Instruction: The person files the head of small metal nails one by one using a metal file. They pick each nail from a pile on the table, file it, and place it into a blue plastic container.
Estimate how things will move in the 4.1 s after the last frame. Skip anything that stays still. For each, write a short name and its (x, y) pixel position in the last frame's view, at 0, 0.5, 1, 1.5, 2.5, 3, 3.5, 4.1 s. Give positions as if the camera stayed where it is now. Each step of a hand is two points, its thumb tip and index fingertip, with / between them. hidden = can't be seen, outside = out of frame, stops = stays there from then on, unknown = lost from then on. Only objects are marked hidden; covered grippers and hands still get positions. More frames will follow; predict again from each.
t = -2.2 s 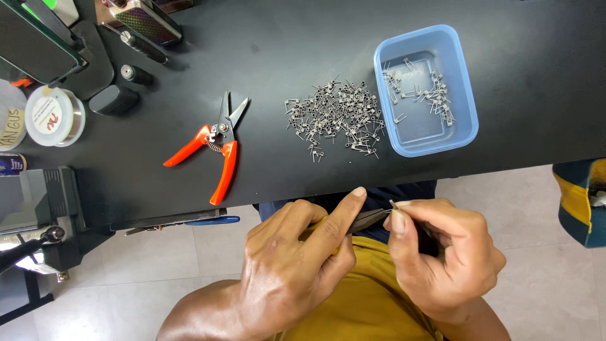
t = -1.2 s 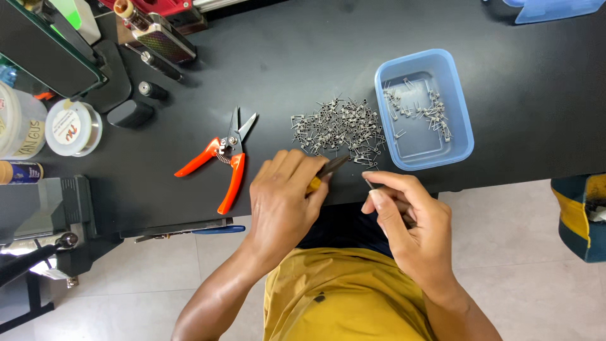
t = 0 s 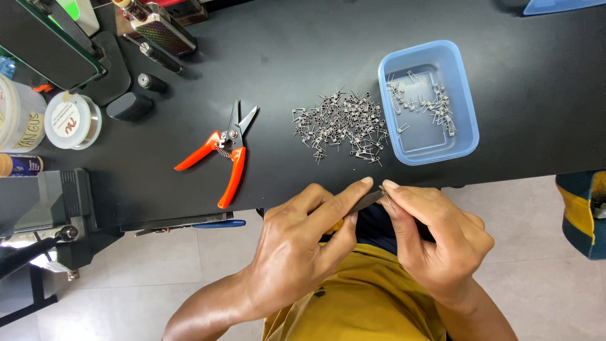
yellow-handled flat-nose metal tool: (360, 205) (356, 222) (353, 219) (367, 224) (352, 224) (314, 153) (294, 157) (297, 180)
black-handled thin metal rod: (402, 208) (393, 210) (399, 218) (392, 215) (400, 214) (402, 184) (368, 187) (350, 196)
small coiled metal pin: (383, 192) (385, 207) (392, 199) (389, 210) (394, 214) hidden hidden hidden
left hand: (350, 215)/(363, 181) (352, 232)/(366, 199) (342, 227)/(355, 197) (349, 223)/(370, 199) (332, 218)/(356, 197) (321, 157)/(307, 155) (299, 159)/(299, 153) (291, 184)/(293, 181)
right hand: (390, 200)/(396, 191) (396, 212)/(393, 205) (409, 213)/(397, 197) (399, 218)/(397, 214) (407, 213)/(404, 220) (402, 187)/(396, 154) (368, 189)/(354, 170) (347, 197)/(332, 183)

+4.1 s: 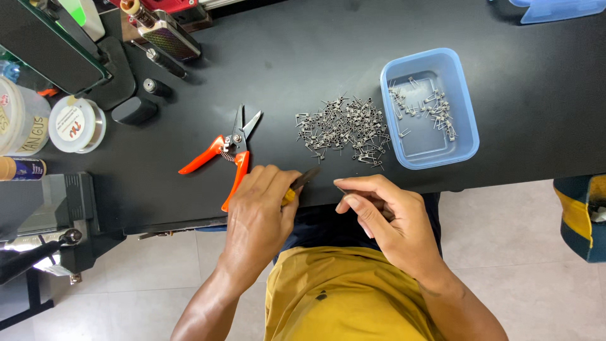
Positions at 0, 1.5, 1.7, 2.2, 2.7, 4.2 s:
yellow-handled flat-nose metal tool: (301, 182) (361, 212) (363, 218) (356, 223) (361, 222) (355, 234)
black-handled thin metal rod: (354, 198) (400, 212) (402, 216) (401, 233) (391, 214) (397, 220)
small coiled metal pin: hidden (383, 197) (387, 204) (384, 212) (388, 210) (393, 221)
left hand: (295, 186)/(297, 183) (351, 224)/(363, 187) (352, 229)/(367, 196) (348, 227)/(367, 201) (344, 224)/(361, 197) (332, 228)/(358, 206)
right hand: (351, 199)/(336, 185) (393, 208)/(393, 197) (395, 211)/(401, 203) (396, 212)/(390, 217) (399, 219)/(393, 211) (403, 223)/(400, 223)

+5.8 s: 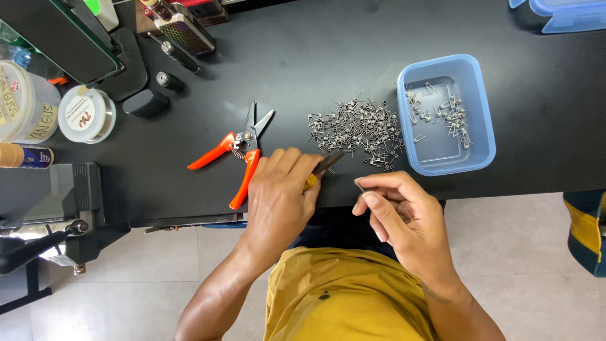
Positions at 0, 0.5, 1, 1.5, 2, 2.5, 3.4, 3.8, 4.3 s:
yellow-handled flat-nose metal tool: (324, 165) (329, 170) (319, 187) (360, 207) (371, 223) (364, 227) (383, 234) (377, 231) (370, 236)
black-handled thin metal rod: (367, 193) (366, 195) (368, 206) (412, 219) (411, 219) (408, 242) (415, 246) (408, 221) (415, 223)
small coiled metal pin: hidden hidden (357, 201) (382, 197) (397, 208) (392, 217) (406, 224) (405, 219) (411, 223)
left hand: (318, 172)/(318, 166) (329, 174)/(327, 168) (351, 200)/(358, 198) (352, 216)/(367, 184) (358, 232)/(374, 199) (354, 231)/(373, 204) (361, 235)/(386, 211) (353, 226)/(378, 204) (344, 230)/(372, 212)
right hand: (369, 195)/(359, 185) (367, 196)/(357, 187) (367, 206)/(367, 203) (391, 199)/(396, 195) (403, 214)/(409, 206) (406, 219)/(397, 223) (418, 226)/(411, 225) (412, 222)/(411, 221) (421, 226)/(417, 227)

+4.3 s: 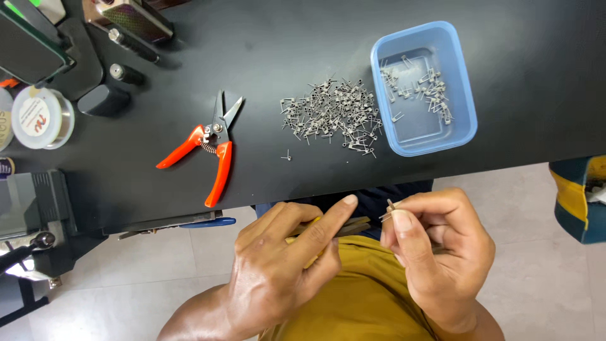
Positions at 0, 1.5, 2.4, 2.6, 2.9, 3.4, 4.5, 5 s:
yellow-handled flat-nose metal tool: (347, 227) (341, 201) (344, 214) (341, 215) (354, 214) (353, 226) (311, 143) (298, 160)
black-handled thin metal rod: (395, 210) (384, 200) (386, 222) (387, 207) (382, 208) (401, 229) (425, 174) (363, 178)
small coiled metal pin: (288, 156) (365, 188) (372, 198) (383, 192) (377, 201) (388, 209) hidden hidden
left hand: (322, 223)/(348, 203) (334, 211)/(343, 176) (341, 220)/(346, 189) (331, 223)/(340, 190) (338, 215)/(356, 187) (335, 224)/(356, 199) (301, 156)/(310, 125) (303, 164)/(295, 156)
right hand: (401, 212)/(397, 214) (373, 192)/(376, 187) (385, 203)/(378, 201) (395, 202)/(387, 192) (389, 207)/(386, 203) (396, 201)/(387, 214) (430, 177)/(434, 133) (361, 185)/(354, 164)

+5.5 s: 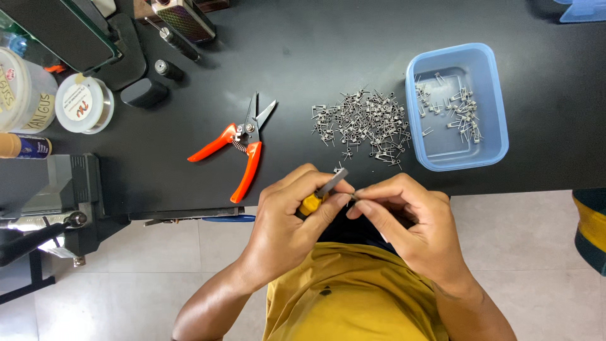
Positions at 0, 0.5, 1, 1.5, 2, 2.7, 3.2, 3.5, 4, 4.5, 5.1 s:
yellow-handled flat-nose metal tool: (324, 190) (332, 201) (369, 207) (382, 222) (374, 229) (384, 227) (381, 229) (380, 227) (231, 169) (249, 198) hidden
black-handled thin metal rod: (371, 204) (381, 215) (417, 218) (428, 222) (424, 246) (411, 221) (422, 239) (427, 232) (443, 223) (450, 242) (455, 244)
orange-handled snips: (246, 135) (246, 135) (246, 135) (246, 135) (246, 135) (246, 135) (246, 135) (246, 135) (246, 135) (244, 165) (426, 246)
small coiled metal pin: (353, 196) (358, 210) (393, 197) (412, 208) (406, 219) (409, 218) (414, 218) (411, 216) (440, 223) (461, 221) (482, 218)
left hand: (345, 194)/(349, 191) (349, 204)/(354, 201) (358, 219)/(374, 184) (366, 231)/(382, 198) (362, 232)/(384, 205) (363, 228)/(387, 203) (357, 225)/(384, 204) (350, 223)/(379, 201) (275, 167)/(224, 121) (192, 190)/(269, 160) (432, 282)/(419, 222)
right hand: (360, 205)/(359, 201) (365, 216)/(375, 195) (401, 201)/(408, 195) (417, 214)/(428, 206) (420, 224)/(414, 225) (416, 224)/(412, 219) (424, 219)/(415, 220) (417, 219)/(423, 217) (450, 229)/(449, 232) (477, 229)/(465, 232) (479, 221)/(476, 231)

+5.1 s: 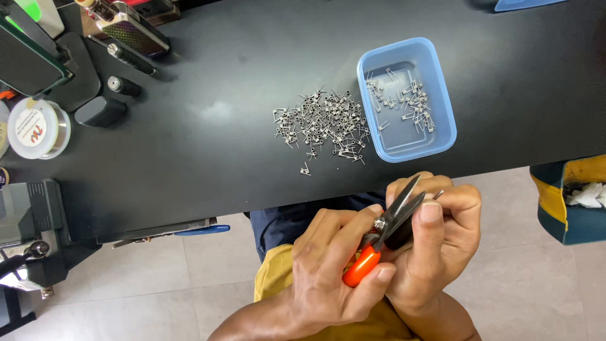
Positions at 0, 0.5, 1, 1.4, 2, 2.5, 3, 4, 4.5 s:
yellow-handled flat-nose metal tool: hidden hidden hidden hidden hidden hidden (269, 181) (300, 189) (332, 201)
black-handled thin metal rod: (407, 227) (406, 226) (405, 222) (404, 222) (416, 221) (407, 216) (378, 182) (359, 187) (370, 196)
orange-handled snips: (380, 232) (384, 230) (341, 225) (341, 234) (388, 233) (307, 197) (214, 140) stops
small coiled metal pin: (428, 200) (432, 196) (422, 195) (429, 198) (438, 202) (429, 185) hidden hidden hidden
small coiled metal pin: (305, 170) (305, 170) (305, 170) (305, 170) (305, 170) (305, 170) (305, 170) (343, 178) (354, 185)
left hand: (388, 266)/(375, 210) (396, 266)/(381, 212) (355, 256)/(338, 204) (355, 266)/(344, 215) (398, 264)/(385, 218) (319, 215)/(305, 181) (280, 180)/(275, 163) (313, 201)/(306, 180) (324, 215)/(332, 180)
right hand: (425, 203)/(426, 213) (427, 206)/(425, 210) (426, 198)/(426, 210) (427, 203)/(425, 210) (435, 208)/(424, 209) (426, 194)/(426, 195) (380, 193)/(373, 172) (351, 183)/(349, 171) (363, 192)/(368, 186)

